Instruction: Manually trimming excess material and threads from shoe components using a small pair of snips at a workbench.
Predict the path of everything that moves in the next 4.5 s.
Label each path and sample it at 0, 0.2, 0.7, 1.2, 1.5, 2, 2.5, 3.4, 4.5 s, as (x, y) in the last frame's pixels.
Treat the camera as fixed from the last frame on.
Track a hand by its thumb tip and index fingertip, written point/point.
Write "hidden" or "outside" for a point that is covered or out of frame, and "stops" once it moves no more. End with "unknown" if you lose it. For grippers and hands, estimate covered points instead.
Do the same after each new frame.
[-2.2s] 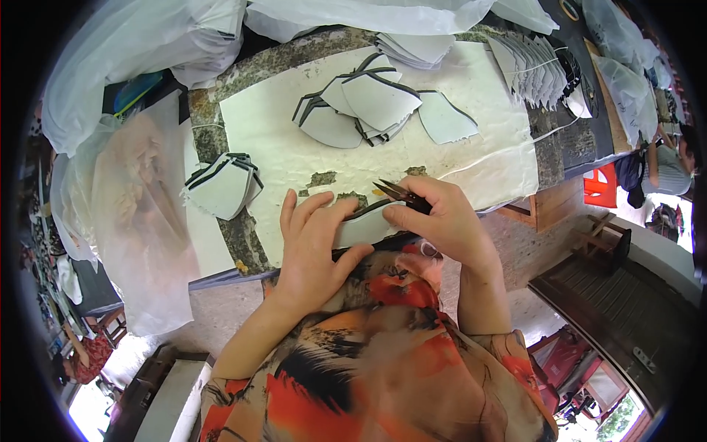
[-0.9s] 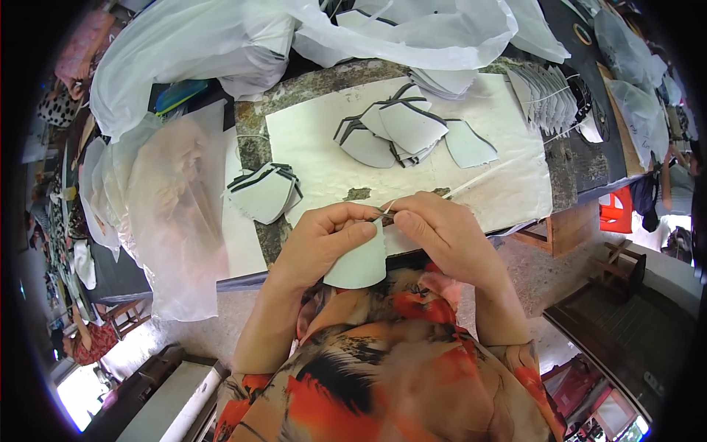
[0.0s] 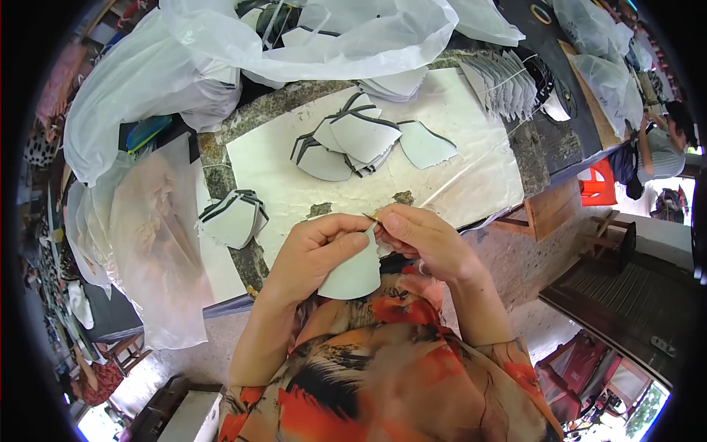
small black thread snips: (376, 220) (378, 221) (412, 216) (455, 223) (512, 176) (430, 160) (449, 187) (391, 256) (380, 261)
long thin white tape: (464, 172) (465, 171) (470, 164) (534, 128) (534, 128) (534, 128) (514, 127) (445, 193) (381, 197)
grey shoe piece with black edge: (352, 273) (355, 272) (370, 271) (398, 252) (453, 174) (424, 143) (442, 141) stops
grey shoe piece with black edge: (365, 136) (365, 136) (365, 136) (365, 136) (365, 136) (371, 142) (360, 155) (343, 224) (350, 228)
left hand: (362, 238)/(371, 229) (366, 238)/(375, 228) (381, 239)/(382, 200) (390, 236)/(389, 229) (366, 214)/(367, 202) (377, 170)/(372, 119) (358, 183)/(353, 130) (369, 264)/(381, 242) (346, 270)/(343, 249)
right hand: (384, 214)/(378, 238) (388, 214)/(382, 240) (389, 232)/(388, 234) (429, 225)/(430, 231) (485, 169)/(481, 176) (408, 169)/(440, 128) (434, 193)/(441, 173) (384, 268)/(368, 212) (352, 267)/(356, 265)

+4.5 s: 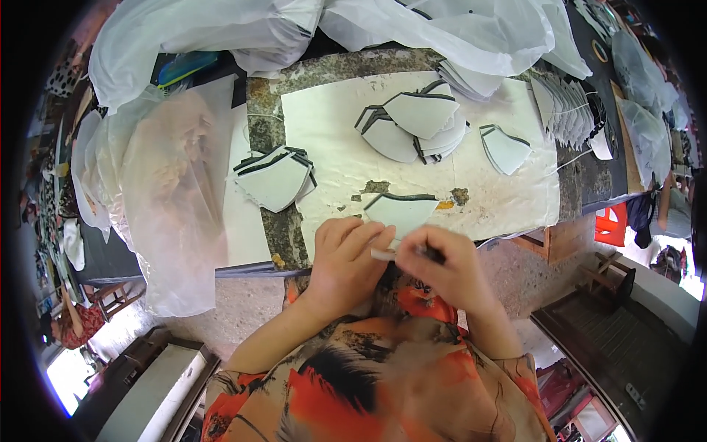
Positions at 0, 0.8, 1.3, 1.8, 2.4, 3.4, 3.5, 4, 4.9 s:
small black thread snips: (429, 253) (415, 208) (411, 206) (427, 206) (435, 202) (442, 196) (442, 196) (457, 200) (448, 213)
long thin white tape: (508, 199) (500, 171) (507, 174) (516, 174) (525, 176) (534, 175) (534, 175) (528, 172) (530, 182)
grey shoe piece with black edge: (400, 213) (395, 226) (394, 229) (403, 229) (412, 228) (415, 224) (414, 224) (415, 233) (410, 238)
left hand: (385, 254)/(390, 233) (392, 257)/(398, 230) (391, 255)/(398, 228) (391, 253)/(397, 227) (395, 251)/(402, 213) (400, 240)/(400, 198) (399, 240)/(398, 197) (394, 250)/(388, 213) (396, 260)/(400, 238)
right hand: (400, 254)/(402, 253) (406, 212)/(413, 211) (406, 212)/(414, 210) (420, 210)/(429, 210) (430, 207)/(435, 204) (436, 200)/(447, 194) (436, 200)/(447, 194) (447, 209)/(451, 206) (439, 216)/(450, 210)

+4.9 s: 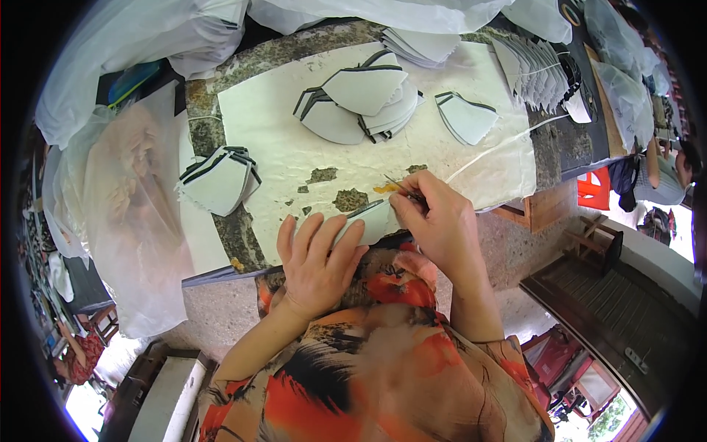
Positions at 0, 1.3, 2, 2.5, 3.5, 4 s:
small black thread snips: (409, 193) (421, 190) (417, 187) (395, 188) (424, 206) (456, 207)
long thin white tape: (488, 152) (499, 146) (497, 149) (504, 141) (506, 151) (530, 132)
grey shoe piece with black edge: (370, 224) (357, 245) (345, 243) (364, 240) (379, 238) (419, 249)
left hand: (360, 249)/(359, 225) (370, 226)/(365, 221) (354, 210)/(364, 196) (371, 213)/(379, 192) (388, 211)/(395, 189) (426, 237)/(429, 181)
right hand: (398, 197)/(410, 190) (404, 205)/(408, 206) (402, 217)/(389, 195) (412, 189)/(396, 195) (428, 172)/(411, 211) (435, 211)/(437, 218)

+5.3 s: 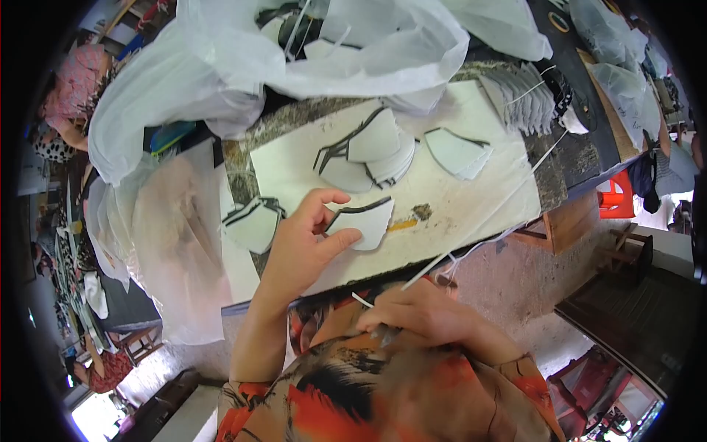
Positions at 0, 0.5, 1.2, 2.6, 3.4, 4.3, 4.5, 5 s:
small black thread snips: (387, 331) (370, 318) (379, 287) (372, 232) (381, 223) (389, 206) (389, 205) (400, 224)
long thin white tape: (486, 219) (450, 227) (459, 211) (464, 202) (470, 204) (475, 204) (478, 206) (483, 207)
grey shoe piece with black edge: (363, 222) (350, 230) (361, 240) (354, 253) (363, 247) (372, 245) (370, 246) (371, 256)
left hand: (354, 224)/(338, 198) (354, 282)/(355, 286) (358, 286)/(354, 256) (357, 280)/(354, 257) (363, 276)/(354, 242) (367, 271)/(356, 236) (372, 263)/(354, 227) (368, 273)/(342, 244)
right hand: (385, 341)/(366, 320) (377, 312)/(351, 305) (353, 294)/(353, 287) (360, 236)/(367, 234) (372, 228)/(381, 222) (377, 210)/(390, 209) (379, 210)/(393, 208) (389, 238)/(398, 223)

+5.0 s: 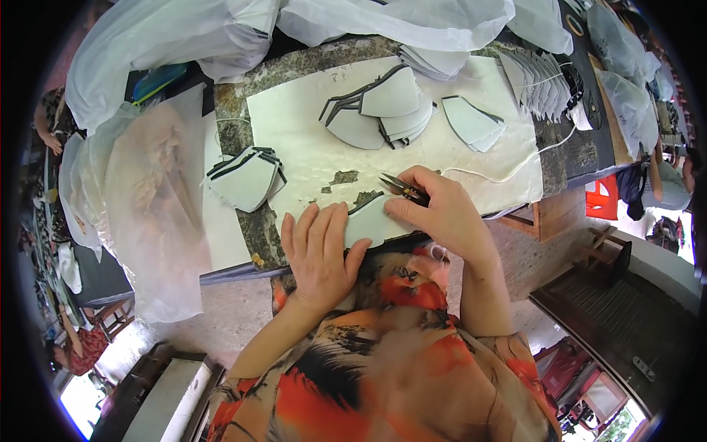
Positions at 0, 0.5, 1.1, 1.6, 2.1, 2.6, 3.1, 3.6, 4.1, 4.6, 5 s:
small black thread snips: (405, 190) (394, 206) (388, 213) (383, 217) (397, 197) (418, 206) (417, 204) (418, 207) (493, 235) (455, 199) (425, 174)
long thin white tape: (499, 180) (493, 161) (488, 161) (489, 167) (496, 164) (495, 156) (495, 156) (506, 159) (518, 169) (507, 171) (496, 178)
grey shoe piece with black edge: (373, 222) (359, 236) (331, 263) (348, 261) (351, 260) (360, 256) (360, 257) (365, 259) (479, 136) stops
left hand: (365, 241)/(340, 207) (363, 242)/(341, 206) (347, 235)/(354, 231) (360, 231)/(364, 217) (364, 232)/(368, 220) (376, 233)/(374, 221) (375, 228)/(376, 220) (381, 233)/(381, 224) (492, 123)/(497, 105) (385, 113)/(376, 82) (388, 113)/(372, 83)
right hand: (394, 204)/(402, 190) (384, 225)/(390, 218) (390, 234)/(378, 217) (389, 210)/(381, 217) (404, 199)/(387, 216) (387, 220)/(389, 212) (393, 211)/(394, 211) (396, 220)/(401, 221) (472, 238)/(463, 239) (380, 293)/(366, 291) (375, 276)/(351, 259)

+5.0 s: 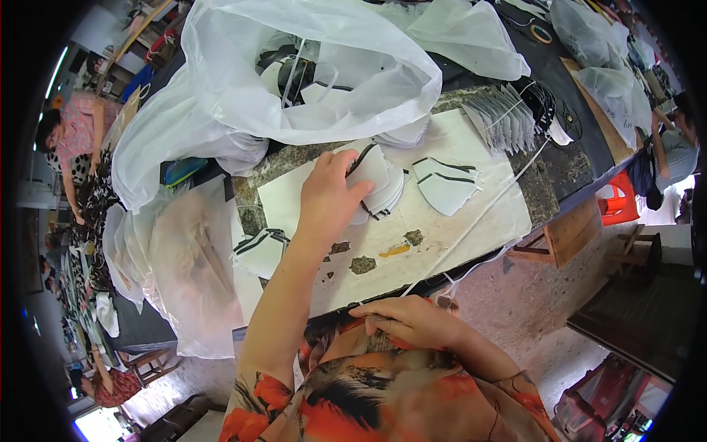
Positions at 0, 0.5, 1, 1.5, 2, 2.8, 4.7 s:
small black thread snips: (407, 235) (377, 215) (390, 282) (398, 278) (424, 277) (370, 273) (358, 268)
long thin white tape: (475, 224) (493, 232) (468, 237) (463, 238) (463, 225) (443, 224) (442, 228)
grey shoe piece with black edge: (370, 170) (350, 163) (358, 249) (358, 249) (358, 251) (351, 277) (350, 286)
left hand: (371, 187)/(356, 162) (356, 177)/(338, 165) (367, 291)/(371, 264) (365, 296)/(364, 291) (362, 289)/(359, 279) (360, 320)/(360, 297) (356, 305)/(347, 279)
right hand: (373, 325)/(353, 313) (396, 231)/(387, 202) (383, 288)/(370, 230) (381, 293)/(383, 284) (391, 284)/(393, 283) (356, 281)/(361, 281) (356, 273)/(364, 268)

